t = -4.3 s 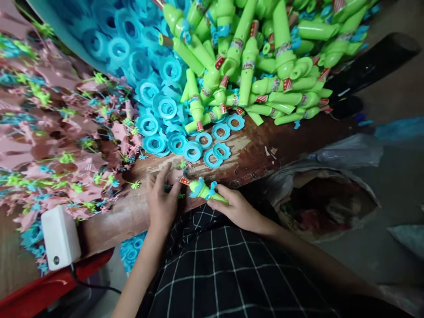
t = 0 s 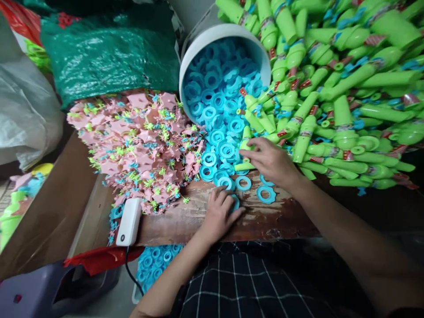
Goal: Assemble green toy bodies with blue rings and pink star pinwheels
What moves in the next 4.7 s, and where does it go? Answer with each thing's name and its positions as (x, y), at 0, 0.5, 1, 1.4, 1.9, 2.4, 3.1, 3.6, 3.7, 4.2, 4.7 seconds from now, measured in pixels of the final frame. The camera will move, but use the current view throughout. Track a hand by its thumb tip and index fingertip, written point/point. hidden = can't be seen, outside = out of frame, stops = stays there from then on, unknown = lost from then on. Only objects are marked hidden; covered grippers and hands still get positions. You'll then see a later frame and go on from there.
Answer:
green toy body: (246, 146) (259, 226) (252, 213) (236, 227) (243, 223) (250, 224) (249, 218) (250, 213) (254, 214) (258, 218) (270, 224)
blue ring: (233, 202) (227, 205) (220, 209) (215, 212) (235, 209) (243, 213) (242, 208) (244, 203) (247, 203) (251, 213) (261, 219)
pink star pinwheel: hidden hidden hidden hidden hidden hidden (164, 109) (87, 114) (166, 170) (232, 213) (234, 215)
right hand: (250, 156)/(240, 156) (247, 225)/(248, 217) (265, 222)/(257, 207) (240, 238)/(237, 215) (241, 224)/(241, 227) (248, 225)/(248, 224) (245, 220)/(246, 216) (247, 215)/(249, 216) (251, 215)/(251, 216) (257, 225)/(255, 210) (267, 231)/(265, 216)

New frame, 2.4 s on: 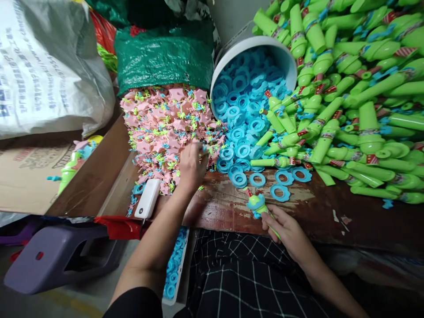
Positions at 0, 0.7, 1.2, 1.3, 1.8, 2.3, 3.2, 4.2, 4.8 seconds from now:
green toy body: (262, 213) (261, 207) (263, 204) (267, 205) (270, 211) (282, 219) (276, 217) hidden hidden
blue ring: (256, 203) (254, 199) (257, 195) (260, 196) (263, 207) (272, 213) (266, 213) hidden hidden
pink star pinwheel: hidden (198, 98) (156, 85) (201, 138) (244, 202) (247, 205) (246, 199) hidden hidden
green toy body: (272, 163) (272, 163) (272, 163) (272, 163) (272, 163) (272, 163) (272, 163) (272, 163) (259, 201)
blue ring: hidden hidden hidden hidden hidden hidden hidden (244, 179) (229, 179)
left hand: (206, 153)/(208, 147) (189, 98)/(186, 89) (155, 103)/(140, 78) (200, 152)/(194, 131) (245, 206)/(248, 191) (256, 214)/(254, 203) (247, 205)/(253, 192) (247, 183)/(245, 173) (224, 179)/(226, 185)
right hand: (261, 211)/(260, 214) (258, 207)/(258, 208) (260, 203)/(261, 208) (264, 204)/(263, 208) (269, 216)/(267, 205) (279, 223)/(277, 211) (274, 220)/(271, 208) (302, 183)/(300, 179) (263, 206)/(262, 192)

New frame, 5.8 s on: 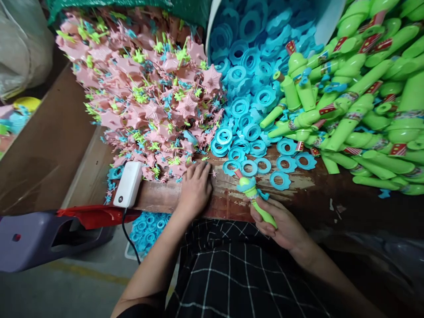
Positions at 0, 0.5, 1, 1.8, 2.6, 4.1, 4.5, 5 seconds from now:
green toy body: (256, 201) (261, 198) (273, 196) (285, 214) (273, 210) hidden hidden hidden
blue ring: (246, 185) (252, 192) (266, 184) (271, 207) (261, 203) hidden hidden hidden
pink star pinwheel: hidden (219, 167) (186, 146) (242, 192) (242, 188) hidden hidden hidden
green toy body: (295, 124) (295, 124) (295, 124) (295, 124) (295, 124) (295, 124) (292, 125) (248, 197)
blue ring: hidden hidden hidden hidden hidden (234, 166) (227, 174) (221, 171)
left hand: (208, 178)/(212, 164) (213, 173)/(225, 162) (196, 158)/(184, 132) (243, 196)/(246, 183) (243, 196)/(245, 178) (243, 188)/(244, 164) (235, 178)/(231, 161) (215, 163)/(224, 158)
right hand: (254, 198)/(252, 207) (261, 205)/(266, 219) (271, 201)/(271, 215) (284, 219)/(281, 207) (274, 214)/(269, 201) unknown

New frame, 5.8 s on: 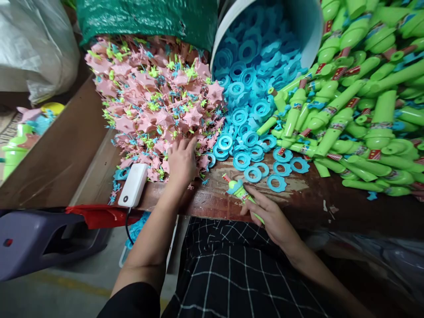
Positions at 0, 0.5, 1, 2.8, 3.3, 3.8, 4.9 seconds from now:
green toy body: (246, 200) (260, 198) (268, 207) hidden hidden hidden hidden
blue ring: (236, 187) (252, 192) (255, 199) hidden hidden hidden hidden
green toy body: hidden hidden hidden hidden hidden (295, 150) (255, 201)
blue ring: hidden hidden hidden hidden (244, 160) hidden (244, 189)
left hand: (191, 149)/(196, 136) (232, 185)/(238, 167) (237, 189)/(241, 172) (242, 193)/(244, 176) (257, 179)/(259, 167) (252, 183)/(251, 182) (211, 161)/(208, 148)
right hand: (246, 198)/(242, 184) (264, 205)/(258, 191) (264, 209)/(262, 194) unknown

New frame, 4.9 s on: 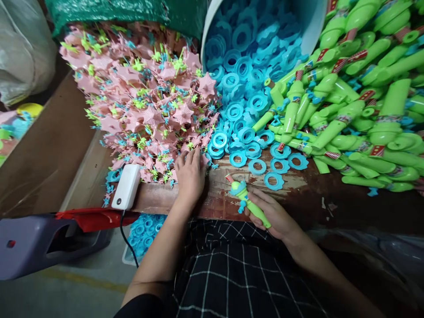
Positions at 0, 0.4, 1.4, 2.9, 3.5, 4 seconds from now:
green toy body: (250, 202) (252, 201) (270, 207) (267, 206) (252, 198) hidden
blue ring: (239, 189) (243, 192) (260, 201) (256, 200) (247, 194) hidden
pink star pinwheel: hidden (213, 166) (235, 188) (240, 191) (236, 188) hidden
left hand: (205, 161)/(202, 147) (213, 169)/(212, 152) (236, 190)/(240, 176) (239, 193)/(244, 179) (240, 193)/(245, 178) (278, 203)/(279, 185)
right hand: (246, 193)/(241, 192) (248, 199)/(244, 196) (267, 210)/(264, 199) (265, 209)/(262, 195) (264, 200)/(258, 202) (338, 172)/(325, 167)

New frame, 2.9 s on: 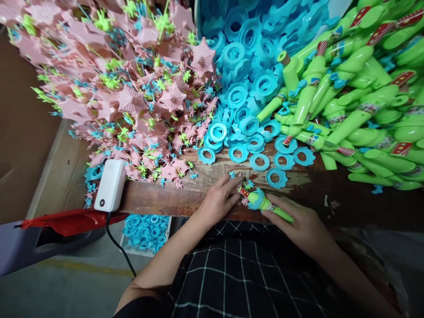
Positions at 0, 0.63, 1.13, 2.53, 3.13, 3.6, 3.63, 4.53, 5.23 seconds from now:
green toy body: (269, 207) (254, 200) hidden hidden hidden hidden hidden hidden hidden
blue ring: (256, 200) (248, 194) hidden hidden hidden hidden hidden hidden hidden
green toy body: (308, 91) (308, 91) (308, 91) (232, 193) (255, 197) (265, 203) (267, 202) (267, 210) (263, 187)
blue ring: (276, 178) (276, 178) (280, 176) (218, 185) (243, 189) (252, 196) (254, 195) (254, 202) (251, 181)
pink star pinwheel: hidden hidden hidden hidden (220, 186) (230, 191) (231, 190) (233, 190) (229, 174)
left hand: (239, 192)/(245, 177) (241, 193)/(246, 177) (282, 204)/(283, 184) (198, 166)/(191, 149) (225, 184)/(218, 159) (235, 194)/(236, 176) (235, 193)/(237, 176) (238, 194)/(239, 174) (223, 184)/(219, 161)
right hand: (267, 211)/(263, 195) (268, 204)/(261, 204) (358, 176)/(340, 167) (234, 199)/(235, 194) (256, 203)/(253, 189) (264, 206)/(262, 197) (266, 206)/(263, 196) (267, 216)/(263, 201) (262, 196)/(263, 176)

